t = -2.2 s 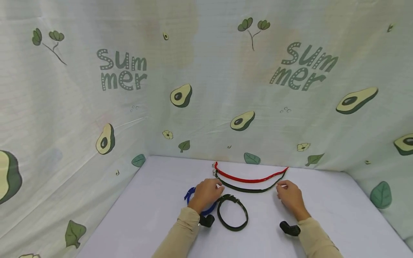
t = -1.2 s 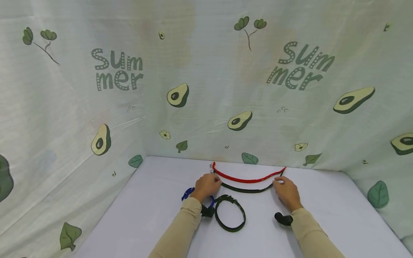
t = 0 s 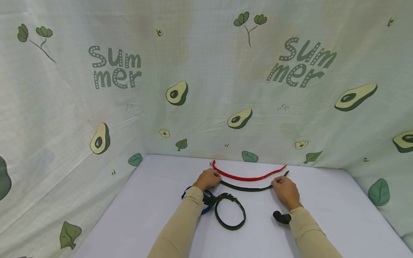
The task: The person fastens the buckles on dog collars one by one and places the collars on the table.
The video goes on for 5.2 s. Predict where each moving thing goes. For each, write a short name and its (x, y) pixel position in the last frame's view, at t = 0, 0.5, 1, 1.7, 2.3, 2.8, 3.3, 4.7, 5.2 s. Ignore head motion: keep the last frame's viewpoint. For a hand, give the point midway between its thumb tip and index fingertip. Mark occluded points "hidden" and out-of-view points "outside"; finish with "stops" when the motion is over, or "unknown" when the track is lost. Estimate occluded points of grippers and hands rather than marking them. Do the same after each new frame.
dark green dog collar: (248, 190) (249, 191) (249, 195) (250, 211) (249, 223) (249, 228) (248, 232) (246, 237) (246, 239)
left hand: (221, 181) (221, 182) (220, 182) (218, 180) (220, 188) (221, 186) (224, 186) (231, 187) (233, 190)
right hand: (278, 184) (279, 186) (280, 188) (282, 193) (280, 197) (279, 197) (278, 198) (269, 198) (264, 197)

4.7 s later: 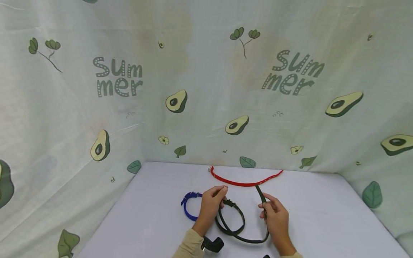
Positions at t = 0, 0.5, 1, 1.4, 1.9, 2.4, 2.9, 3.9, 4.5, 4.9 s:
left hand: (229, 190) (232, 194) (234, 192) (235, 193) (235, 193) (235, 193) (234, 194) (239, 199) (235, 192) (240, 194)
right hand: (267, 201) (262, 200) (254, 200) (251, 202) (247, 204) (243, 205) (245, 205) (243, 200) (240, 197) (238, 198)

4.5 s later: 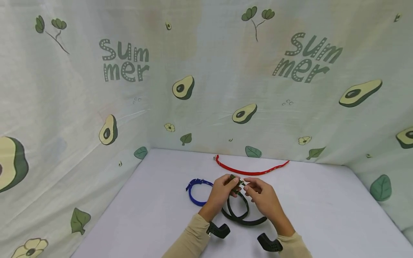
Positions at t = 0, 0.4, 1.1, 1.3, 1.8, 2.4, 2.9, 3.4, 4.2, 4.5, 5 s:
dark green dog collar: (248, 223) (249, 224) (248, 217) (249, 216) (249, 215) (250, 215) (247, 215) (246, 214) (246, 220) (245, 215) (243, 213)
left hand: (241, 181) (246, 184) (236, 175) (235, 174) (233, 173) (244, 182) (248, 185) (247, 185) (249, 186) (250, 187) (248, 184)
right hand: (246, 186) (245, 187) (249, 190) (250, 190) (251, 189) (253, 188) (256, 182) (258, 177) (260, 176) stops

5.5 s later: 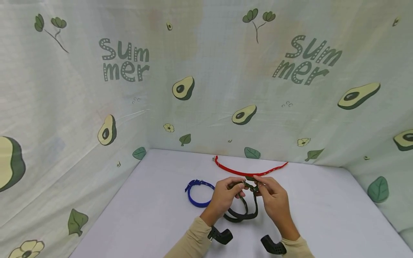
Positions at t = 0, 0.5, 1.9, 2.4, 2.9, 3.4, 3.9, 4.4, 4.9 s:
left hand: (247, 185) (248, 186) (238, 179) (241, 180) (239, 178) (237, 176) (250, 187) stops
right hand: (259, 182) (260, 184) (250, 185) (249, 187) (250, 187) (251, 188) (256, 185) stops

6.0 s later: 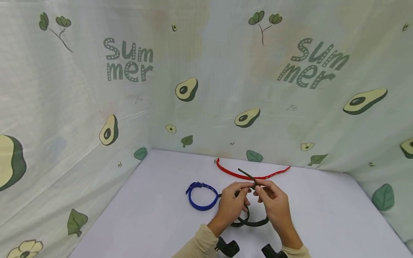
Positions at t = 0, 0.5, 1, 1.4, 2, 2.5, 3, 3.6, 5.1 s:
dark green dog collar: (252, 224) (253, 225) (247, 224) (246, 224) (246, 219) (245, 221) (245, 224) (245, 224) (246, 229)
right hand: (258, 186) (260, 187) (258, 191) (259, 193) (259, 189) (259, 188) (261, 187) (261, 190) (269, 196)

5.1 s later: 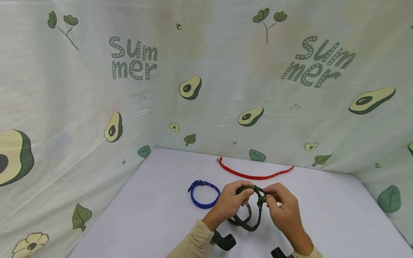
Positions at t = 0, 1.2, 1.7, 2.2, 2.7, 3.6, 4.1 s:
dark green dog collar: (247, 227) (248, 224) (248, 227) (258, 230) (264, 229) (277, 235) (276, 234)
left hand: (257, 191) (256, 191) (250, 186) (257, 192) (255, 195) (267, 208) (265, 208)
right hand: (271, 195) (266, 196) (258, 194) (265, 192) (270, 199) (285, 210) (284, 209)

